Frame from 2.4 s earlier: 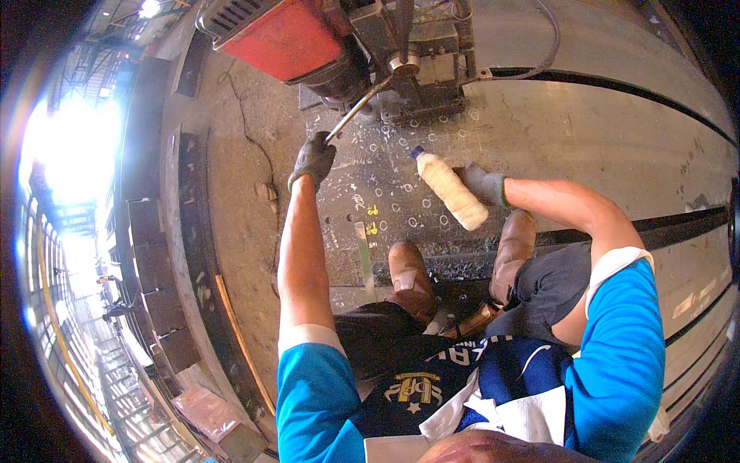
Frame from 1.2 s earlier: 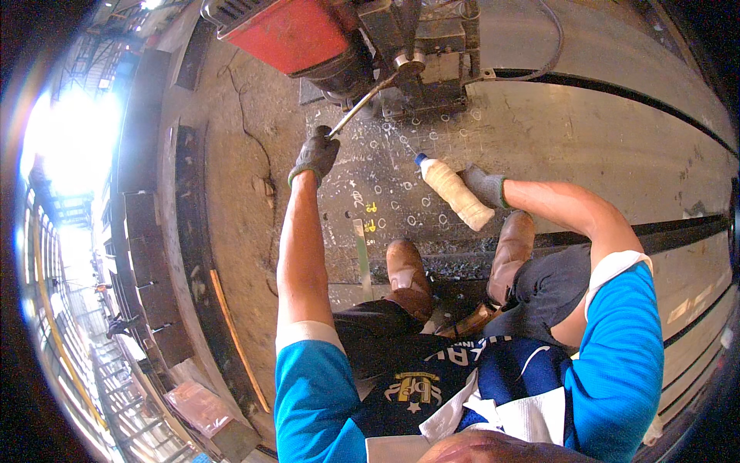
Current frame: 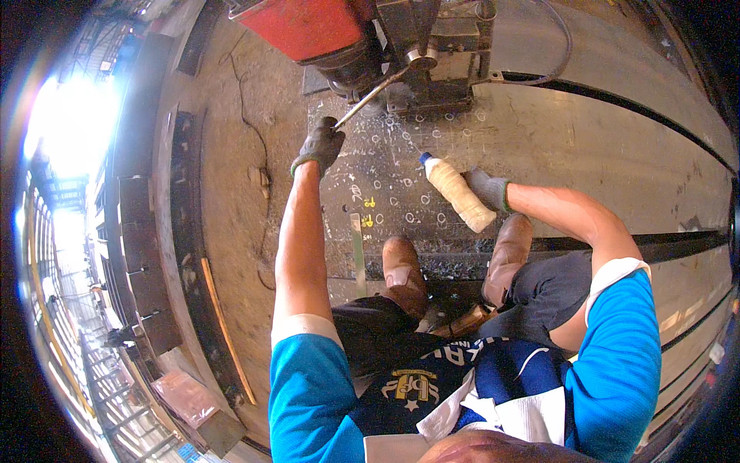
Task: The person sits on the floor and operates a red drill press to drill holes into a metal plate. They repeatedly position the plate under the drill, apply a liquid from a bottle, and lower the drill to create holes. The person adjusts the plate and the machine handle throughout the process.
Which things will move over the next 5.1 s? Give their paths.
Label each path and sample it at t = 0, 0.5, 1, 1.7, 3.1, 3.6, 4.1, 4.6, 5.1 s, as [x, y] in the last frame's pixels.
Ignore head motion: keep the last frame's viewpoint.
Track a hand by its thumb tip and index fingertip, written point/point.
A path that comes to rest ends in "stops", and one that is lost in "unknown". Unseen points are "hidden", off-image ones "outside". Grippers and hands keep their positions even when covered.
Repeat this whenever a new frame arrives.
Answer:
metal drill press feed handle: [372, 95] [375, 92] [378, 92] [369, 100] [381, 92] [386, 90] stops
left hand: [342, 135]/[334, 123] [343, 133]/[336, 122] [345, 132]/[338, 121] [342, 135]/[337, 124] [350, 130]/[343, 117] [353, 128]/[347, 116] stops
right hand: [452, 173]/[441, 188] [454, 177]/[444, 190] [455, 173]/[443, 188] [452, 173]/[438, 186] [459, 181]/[456, 183] [461, 182]/[455, 193] [457, 182]/[447, 192] stops

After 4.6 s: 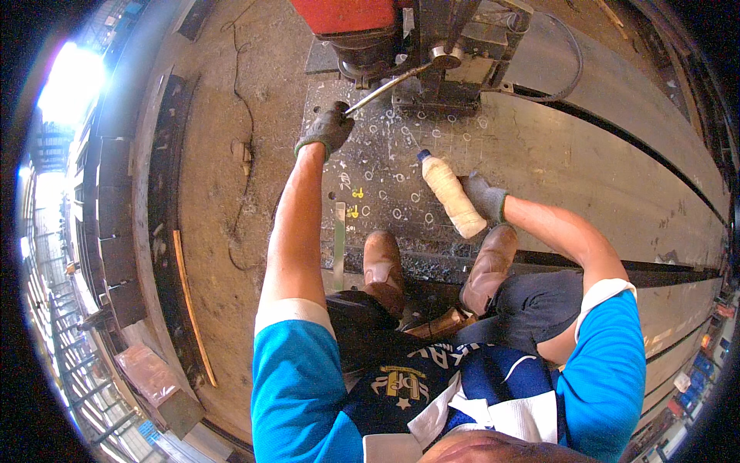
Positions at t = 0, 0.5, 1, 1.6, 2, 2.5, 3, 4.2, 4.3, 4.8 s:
metal drill press feed handle: [387, 87] [391, 88] [396, 85] [391, 88] [397, 84] stops

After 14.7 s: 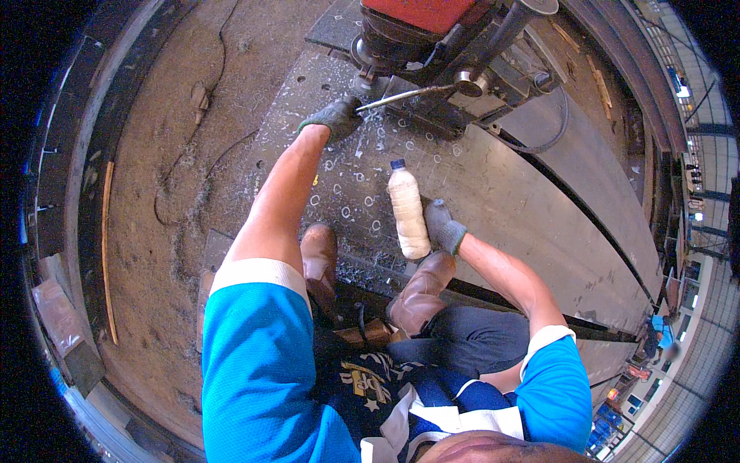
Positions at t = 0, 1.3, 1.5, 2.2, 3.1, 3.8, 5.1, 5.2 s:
plastic bottle with blue cap: [408, 211] [410, 214] [411, 213] [409, 210] [416, 206] [530, 227] [530, 255] [530, 255]
metal drill press feed handle: [406, 95] [406, 95] [406, 95] [407, 96] [404, 97] [395, 85] [548, 136] [544, 131]
left hand: [359, 119]/[359, 108] [359, 119]/[360, 110] [362, 119]/[360, 111] [363, 120]/[361, 112] [364, 121]/[356, 116] [347, 108]/[327, 105] [628, 219]/[634, 182] [629, 218]/[635, 177]
right hand: [414, 198]/[399, 197] [416, 199]/[398, 206] [413, 201]/[397, 205] [413, 199]/[399, 201] [423, 193]/[407, 193] [517, 217]/[515, 207] [570, 178]/[572, 168] [558, 161]/[560, 153]

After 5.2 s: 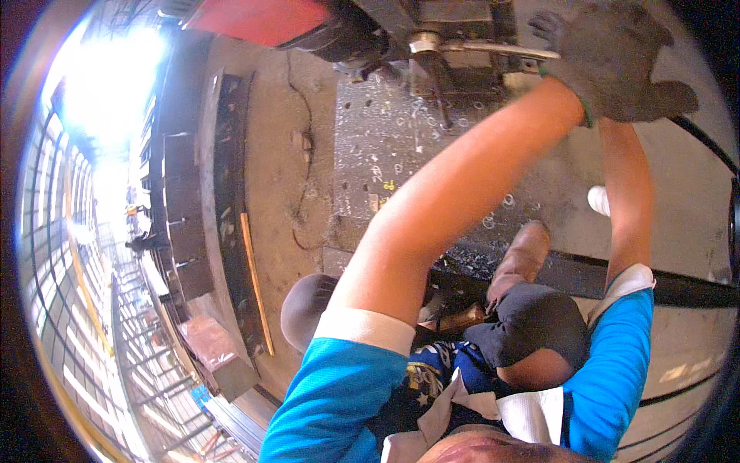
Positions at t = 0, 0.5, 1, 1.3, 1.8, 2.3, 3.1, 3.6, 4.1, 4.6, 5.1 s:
metal drill press feed handle: [495, 47] [490, 48] [484, 48] [473, 56] [329, 125] stops
flat green metal strip: [373, 204] [373, 204] [373, 204] [373, 204] [373, 204] [358, 236] [383, 128] [392, 120] [370, 115] [364, 118] [336, 143]
left hand: [686, 106]/[661, 37] [680, 92]/[647, 22] [676, 69]/outside [623, 8]/outside [344, 191]/[337, 186] [370, 274]/[358, 268] [390, 135]/[388, 131] [404, 133]/[399, 131] [403, 139]/[401, 135] [396, 127]/[401, 132] [364, 160]/[361, 162]
right hand: [613, 72]/[612, 62] [590, 65]/[589, 55] [604, 58]/[602, 45] [630, 51]/[625, 28] [598, 95]/[591, 78] [538, 97]/[540, 94] [519, 98]/[511, 95] [520, 97]/[517, 93] [520, 96]/[513, 93] [526, 101]/[521, 97] [530, 104]/[528, 98]

